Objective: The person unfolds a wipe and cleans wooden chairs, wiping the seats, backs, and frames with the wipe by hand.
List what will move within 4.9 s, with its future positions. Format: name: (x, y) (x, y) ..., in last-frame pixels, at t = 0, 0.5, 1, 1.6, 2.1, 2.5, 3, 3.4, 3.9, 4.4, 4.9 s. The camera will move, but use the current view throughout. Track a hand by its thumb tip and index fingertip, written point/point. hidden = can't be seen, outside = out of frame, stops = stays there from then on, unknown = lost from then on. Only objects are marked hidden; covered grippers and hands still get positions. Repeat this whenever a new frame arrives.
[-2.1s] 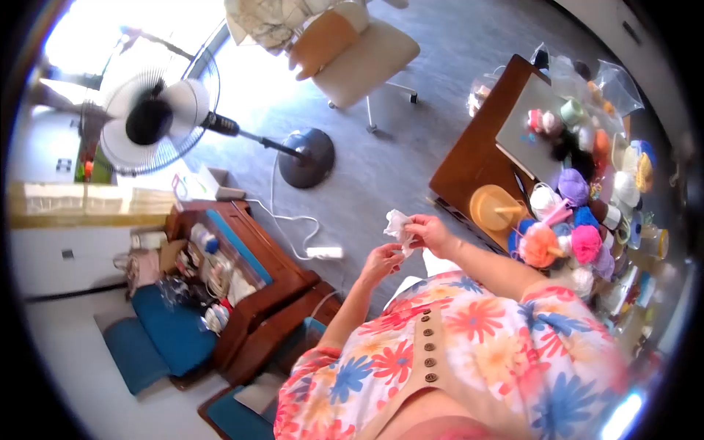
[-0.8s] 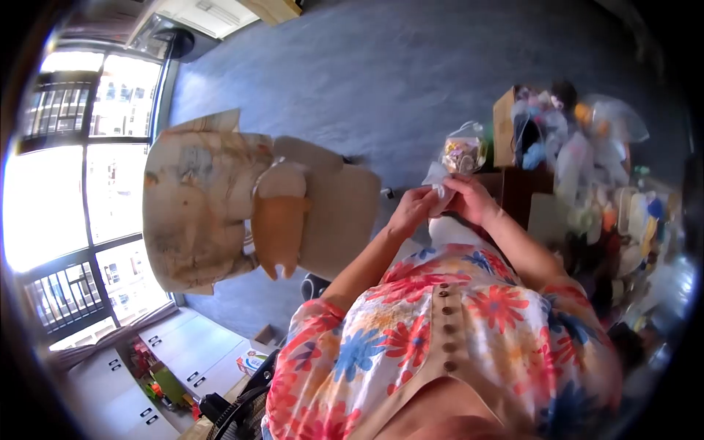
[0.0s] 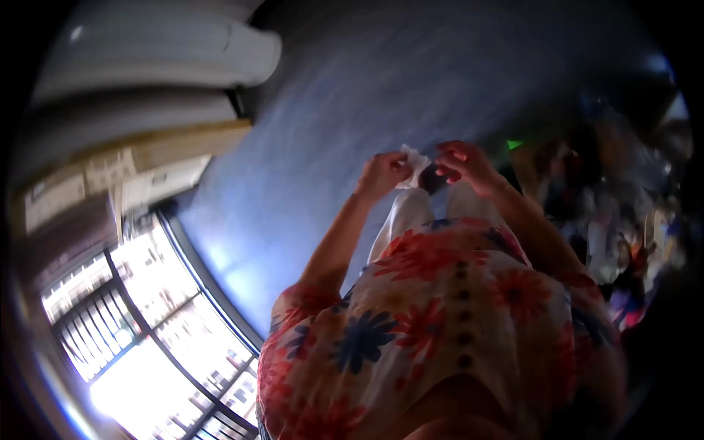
white wipe: (414, 166) (480, 19) outside hidden hidden hidden hidden hidden hidden hidden hidden
left hand: (411, 171)/(410, 163) (466, 14)/(467, 10) outside unknown
right hand: (443, 155)/(437, 150) (498, 21)/(495, 27) outside unknown

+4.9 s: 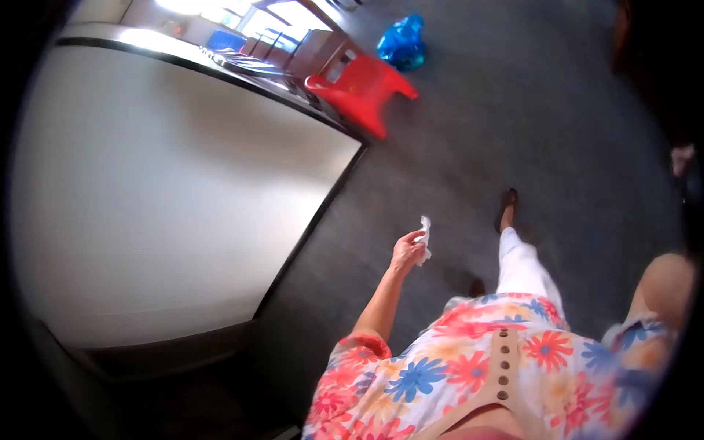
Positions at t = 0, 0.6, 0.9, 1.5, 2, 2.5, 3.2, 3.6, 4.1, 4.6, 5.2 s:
white wipe: (424, 240) (398, 121) (379, 65) (386, 19) (353, 10) (329, 44) (310, 78) (309, 76) (299, 60) (309, 50) (294, 66)
left hand: (421, 245)/(424, 232) (391, 118)/(389, 116) (376, 63)/(376, 62) (381, 20)/(379, 23) (348, 12)/(347, 15) (334, 39)/(332, 46) (310, 74)/(308, 82) (306, 74)/(307, 80) (296, 54)/(300, 60) (317, 37)/(311, 44) (298, 56)/(294, 66)
right hand: (611, 370)/(610, 361) outside outside outside outside outside (318, 10)/(319, 11) (319, 9)/(322, 9) (322, 1)/(324, 1) (320, 7)/(323, 7) (322, 7)/(325, 7)

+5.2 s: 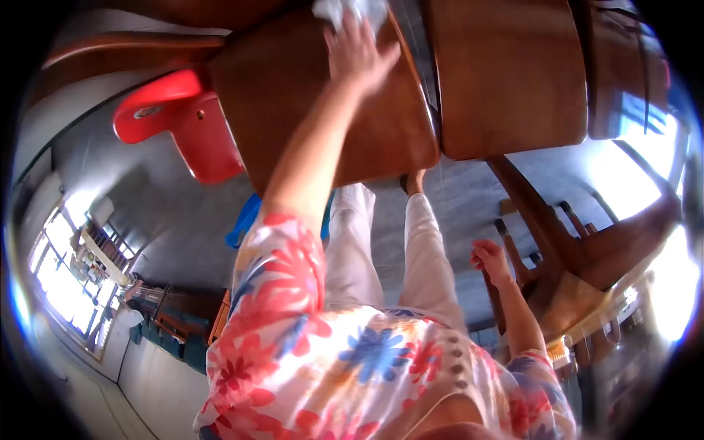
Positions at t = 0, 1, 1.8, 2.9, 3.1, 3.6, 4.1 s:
white wipe: (351, 13) (322, 108) (273, 172) (347, 51) (401, 72) (331, 143) (258, 202)
left hand: (397, 47)/(362, 14) (362, 129)/(326, 103) (306, 158)/(270, 164) (400, 50)/(376, 14) (435, 99)/(426, 75) (356, 185)/(347, 149) (289, 196)/(260, 190)
right hand: (478, 247)/(473, 245) (474, 237)/(471, 234) (478, 215)/(475, 216) (472, 229)/(468, 227) (475, 234)/(471, 232) (474, 239)/(470, 237) (478, 235)/(474, 232)

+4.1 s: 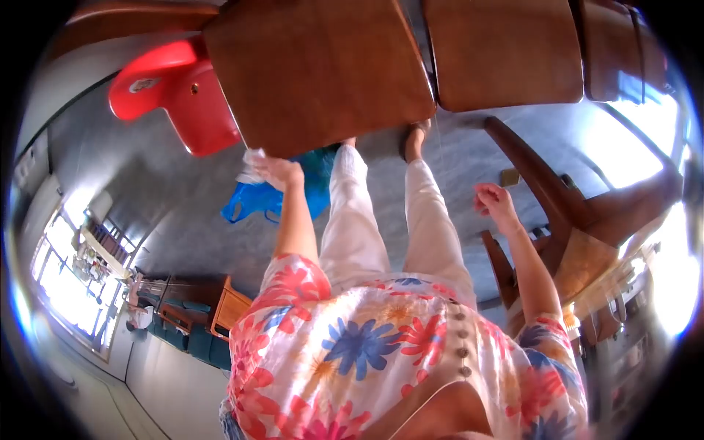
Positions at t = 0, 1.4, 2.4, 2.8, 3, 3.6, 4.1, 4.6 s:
white wipe: (253, 167) (446, 2) outside outside outside (535, 31) (564, 16) outside
left hand: (285, 161)/(255, 156) (396, 78)/(397, 68) (443, 88)/(442, 81) (421, 93)/(421, 87) (415, 99)/(416, 91) (405, 110)/(406, 103) (408, 103)/(408, 95) (388, 106)/(388, 96)
right hand: (481, 192)/(476, 189) (433, 35)/(435, 9) outside outside outside (504, 55)/(529, 38) (540, 21)/(565, 23) outside

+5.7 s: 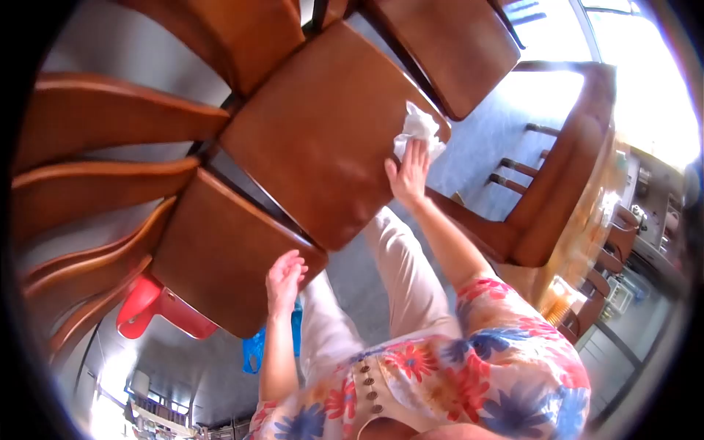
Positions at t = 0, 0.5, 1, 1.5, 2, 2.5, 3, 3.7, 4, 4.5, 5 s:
white wipe: (419, 133) (421, 77) (401, 13) (392, 2) outside outside (479, 58) outside outside (493, 72) (444, 64)
left hand: (298, 264)/(297, 252) (330, 203)/(328, 192) (342, 100)/(345, 90) (368, 38)/(363, 27) (370, 37)/(361, 27) (372, 36)/(364, 28) (370, 37)/(361, 31) (373, 34)/(365, 28) (373, 34)/(366, 29) (369, 38)/(361, 33) (369, 38)/(361, 34)
right hand: (386, 162)/(412, 141) (433, 74)/(422, 74) (433, 23)/(441, 12) (383, 17)/outside (410, 1)/outside (404, 21)/outside (451, 64)/(480, 61) outside (389, 6)/outside (473, 75)/(493, 74) (437, 80)/(446, 59)

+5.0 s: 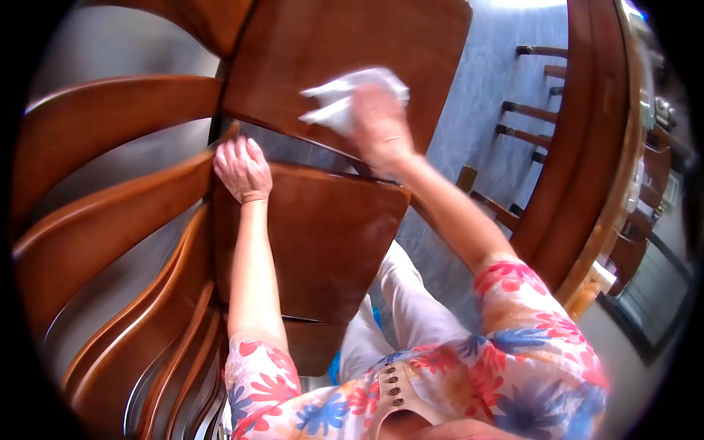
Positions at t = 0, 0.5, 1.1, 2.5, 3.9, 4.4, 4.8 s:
white wipe: (357, 99) (458, 104) hidden (105, 124) (224, 129) (235, 99) (197, 112)
left hand: (251, 141)/(243, 137) (257, 137)/(255, 147) (260, 132)/(252, 137) (260, 132)/(254, 137) (264, 142)/(251, 135) (262, 133)/(255, 144) (265, 139)/(255, 142)
right hand: (359, 128)/(356, 92) (455, 100)/(456, 105) unknown

